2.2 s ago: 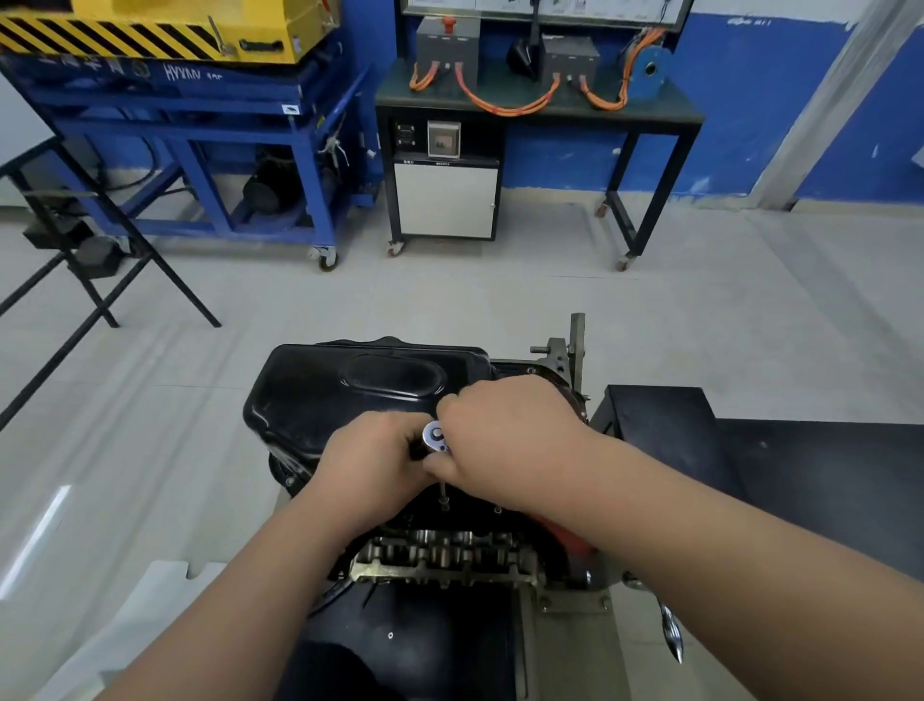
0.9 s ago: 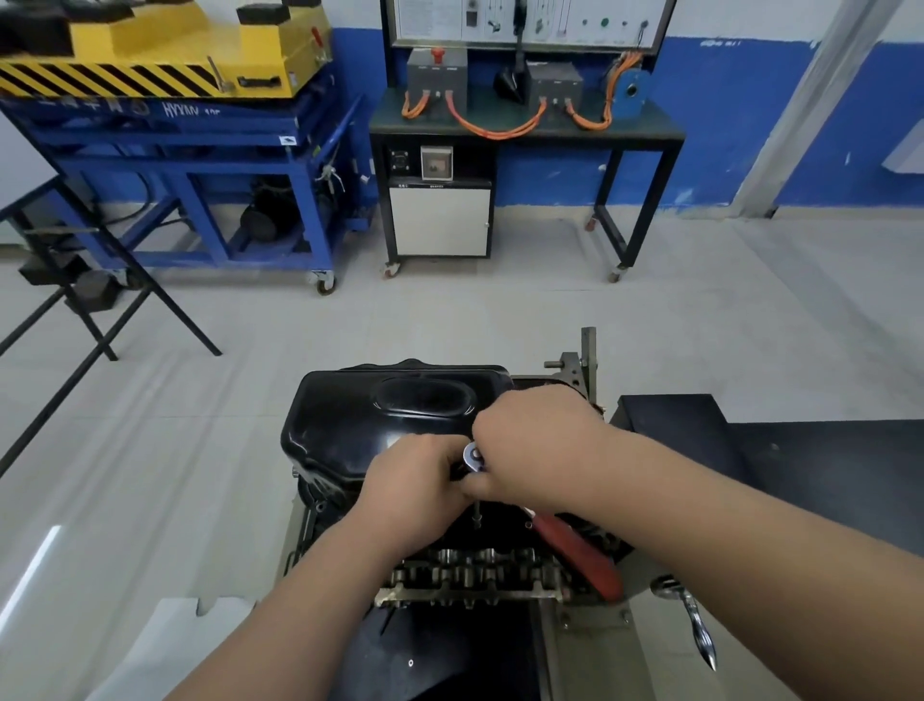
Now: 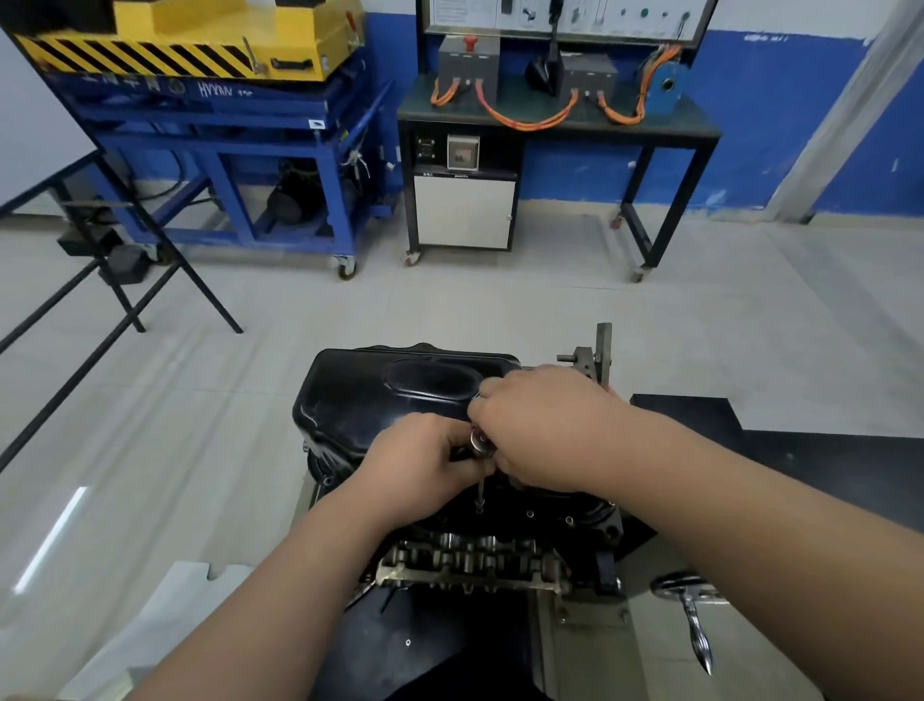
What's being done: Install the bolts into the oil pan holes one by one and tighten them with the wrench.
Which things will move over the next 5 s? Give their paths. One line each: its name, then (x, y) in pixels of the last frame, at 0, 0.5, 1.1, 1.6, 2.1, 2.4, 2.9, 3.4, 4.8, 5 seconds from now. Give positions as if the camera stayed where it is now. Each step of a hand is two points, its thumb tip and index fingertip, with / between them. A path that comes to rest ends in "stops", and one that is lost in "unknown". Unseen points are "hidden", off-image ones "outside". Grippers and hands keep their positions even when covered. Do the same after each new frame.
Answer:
red-handled ratchet wrench with extension: (541, 422) (548, 447) (534, 495) (548, 443) (533, 415) (546, 456) (525, 405) (547, 448) (534, 498) (524, 405)
left hand: (496, 465)/(479, 475) (490, 456)/(470, 469) (479, 455)/(461, 464) (490, 459)/(472, 462) (498, 456)/(465, 472) (491, 456)/(467, 470) (497, 459)/(471, 468) (490, 461)/(468, 463) (476, 456)/(456, 473) (500, 457)/(462, 468)
right hand: (475, 437)/(482, 426) (467, 443)/(504, 432) (463, 448)/(510, 440) (476, 444)/(500, 435) (474, 435)/(485, 428) (471, 444)/(502, 434) (472, 435)/(478, 426) (471, 440)/(507, 435) (470, 448)/(521, 442) (483, 433)/(481, 427)

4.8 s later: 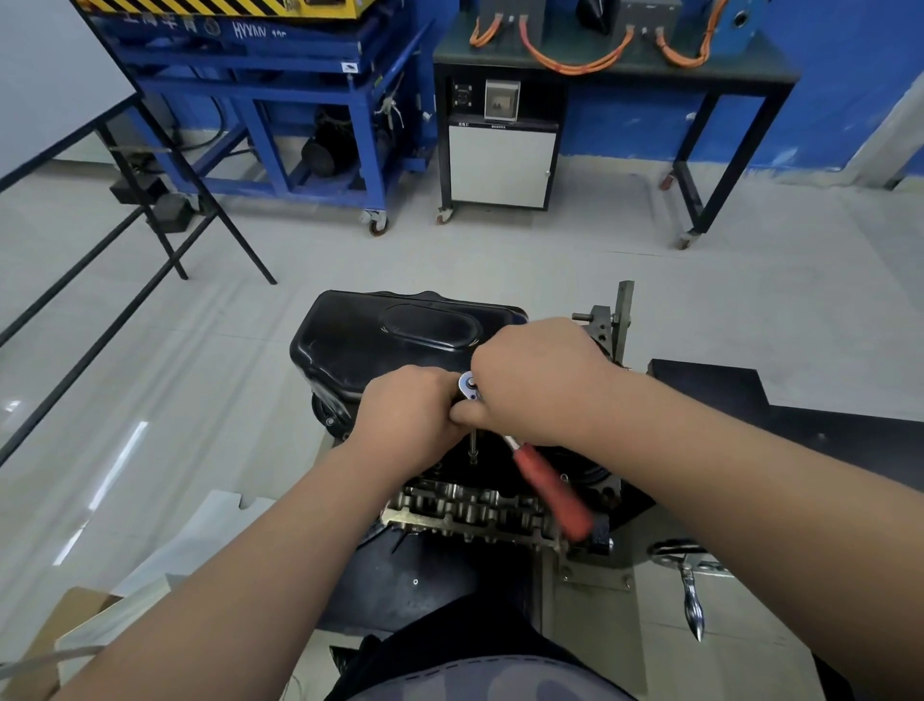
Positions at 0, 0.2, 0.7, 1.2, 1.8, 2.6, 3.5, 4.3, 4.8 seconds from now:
red-handled ratchet wrench with extension: (517, 447) (516, 354) (533, 390) (538, 416) (530, 424) (528, 407) (534, 393) (514, 364) (497, 403)
handful of bolts: hidden hidden hidden hidden hidden (371, 498) (380, 501) (351, 490) (377, 498)
steel oil pan bolt: (474, 461) (473, 461) (470, 462) (463, 458) (464, 457) (454, 460) stops
steel oil pan bolt: hidden hidden hidden hidden hidden hidden (404, 469) (372, 444) (392, 451)
left hand: (465, 404)/(442, 417) (488, 405)/(448, 413) (480, 405)/(445, 412) (482, 403)/(456, 401) (475, 405)/(437, 411) (390, 472)/(404, 467) (415, 458)/(425, 461) (374, 433)/(379, 448) (395, 438)/(399, 454)
right hand: (454, 392)/(505, 389) (469, 378)/(468, 373) (456, 382)/(480, 388) (460, 391)/(501, 390) (448, 402)/(490, 398) (459, 397)/(484, 391) (457, 372)/(467, 375) (446, 342)/(443, 358) (428, 387)/(424, 396)

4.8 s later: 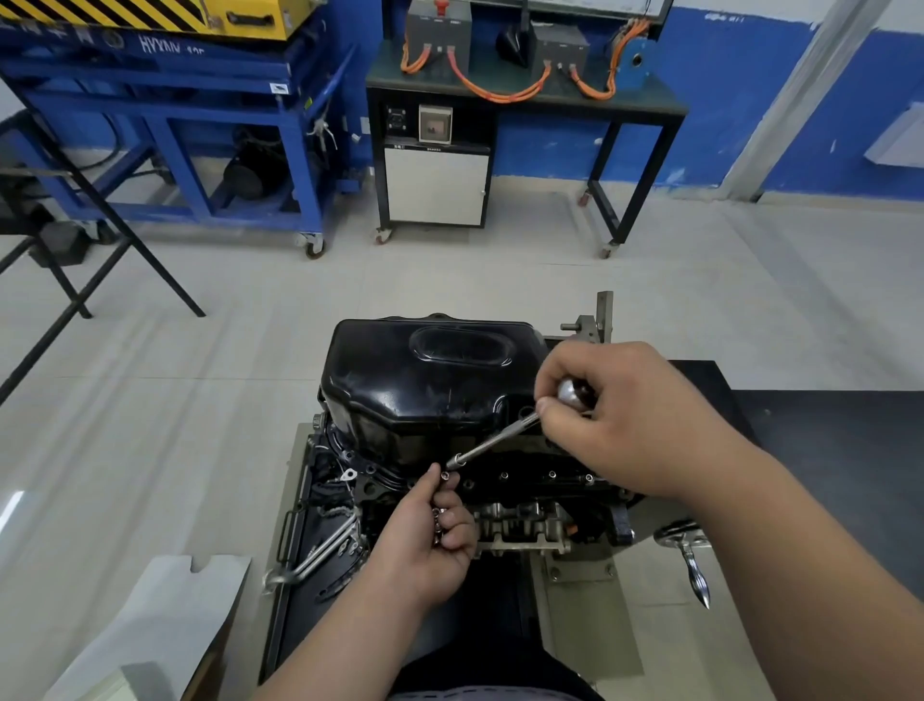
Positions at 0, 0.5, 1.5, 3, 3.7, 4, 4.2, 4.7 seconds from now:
red-handled ratchet wrench with extension: (621, 412) (629, 424) (581, 460) (542, 434) (543, 444) (549, 461) (527, 382) (533, 406)
handful of bolts: (437, 526) (438, 526) (470, 522) (465, 517) stops
steel oil pan bolt: (445, 476) (444, 478) (474, 489) (472, 478) stops
left hand: (443, 463)/(454, 477) (446, 465)/(453, 484) (477, 482)/(479, 487) (473, 478)/(479, 482) (475, 478)/(478, 483) (474, 474)/(478, 478) stops
right hand: (542, 405)/(542, 414) (552, 419)/(555, 427) (514, 457)/(496, 454) (477, 431)/(462, 409) (458, 423)/(470, 400) (483, 423)/(517, 413) (504, 429)/(488, 416) (477, 437)/(515, 434)

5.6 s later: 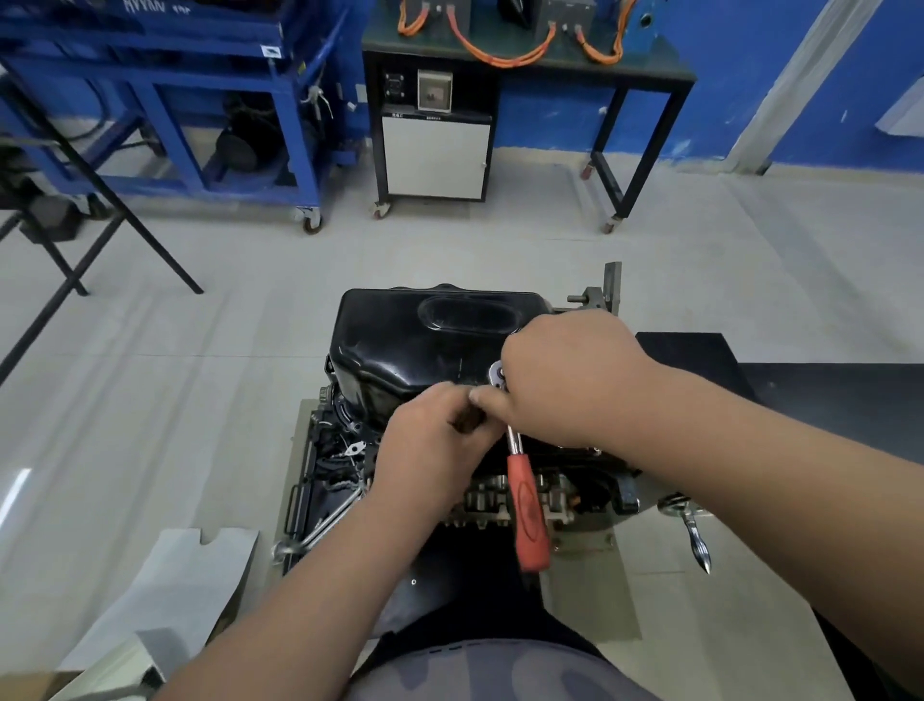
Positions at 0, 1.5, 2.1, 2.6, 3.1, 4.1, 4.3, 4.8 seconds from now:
red-handled ratchet wrench with extension: (515, 447) (567, 422) (566, 363) (513, 446) (519, 446) (540, 339) (515, 448) (557, 427)
left hand: (496, 415)/(483, 422) (511, 402)/(484, 419) (505, 390)/(483, 411) (489, 396)/(489, 412) (495, 397)/(485, 413) (508, 393)/(489, 412) (485, 395)/(481, 411) (496, 396)/(484, 414)
right hand: (464, 381)/(531, 383) (481, 395)/(524, 383) (483, 379)/(527, 374) (474, 384)/(538, 387) (478, 386)/(538, 385) (497, 372)/(492, 360) (469, 380)/(532, 379) (476, 383)/(526, 380)

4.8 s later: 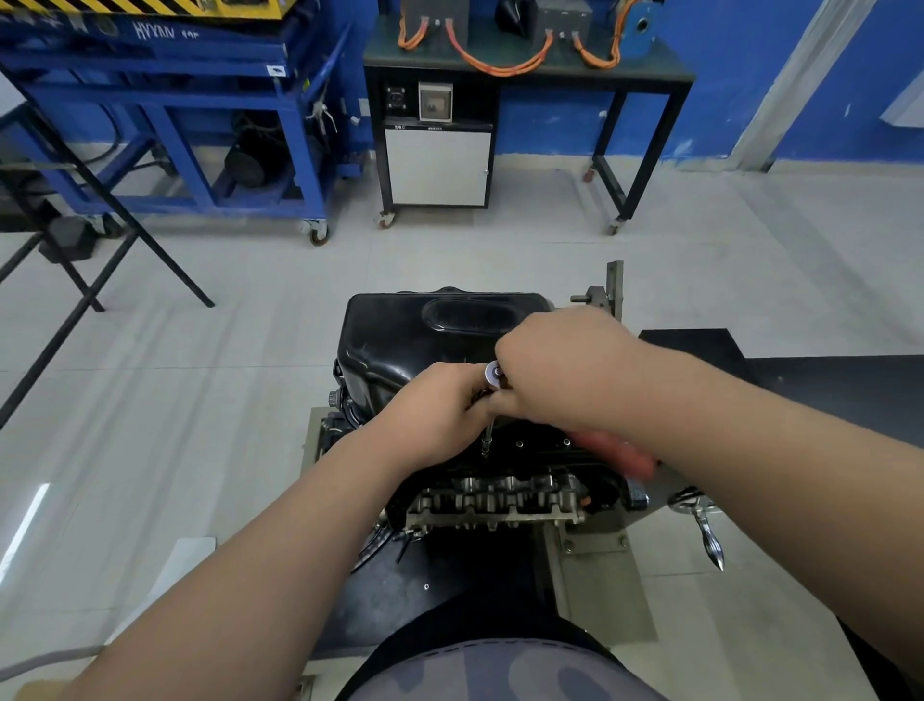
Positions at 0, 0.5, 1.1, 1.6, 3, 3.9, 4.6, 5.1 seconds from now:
red-handled ratchet wrench with extension: (560, 422) (550, 341) (552, 431) (539, 438) (543, 342) (517, 448) (553, 438) (568, 423)
right hand: (479, 380)/(528, 376) (496, 378)/(499, 372) (477, 379)/(531, 375) (479, 384)/(535, 379) (489, 377)/(506, 365) (475, 391)/(538, 386) (480, 387)/(534, 379) (483, 390)/(523, 384)

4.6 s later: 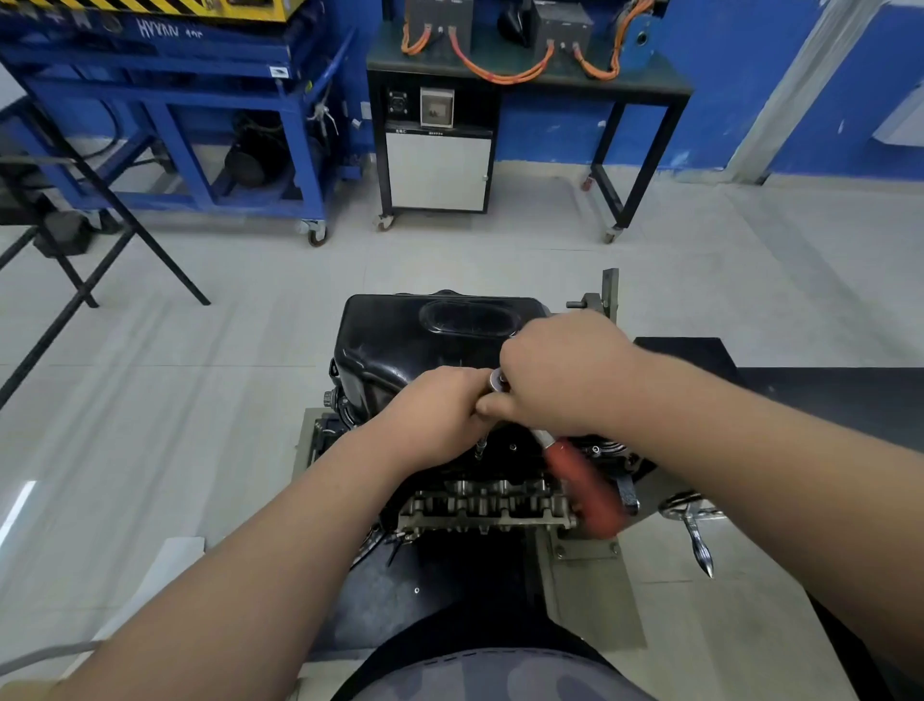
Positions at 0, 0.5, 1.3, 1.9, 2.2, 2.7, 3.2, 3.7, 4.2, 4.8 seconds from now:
red-handled ratchet wrench with extension: (546, 441) (561, 426) (564, 383) (570, 365) (539, 345) (560, 431) (512, 441) (557, 353) (551, 349) (524, 440)
right hand: (475, 389)/(528, 381) (478, 392)/(517, 387) (486, 391)/(507, 379) (487, 388)/(527, 380) (495, 392)/(498, 367) (480, 384)/(539, 378) (478, 384)/(540, 383) (496, 388)/(509, 372) (503, 387)/(505, 362) (485, 380)/(546, 376)

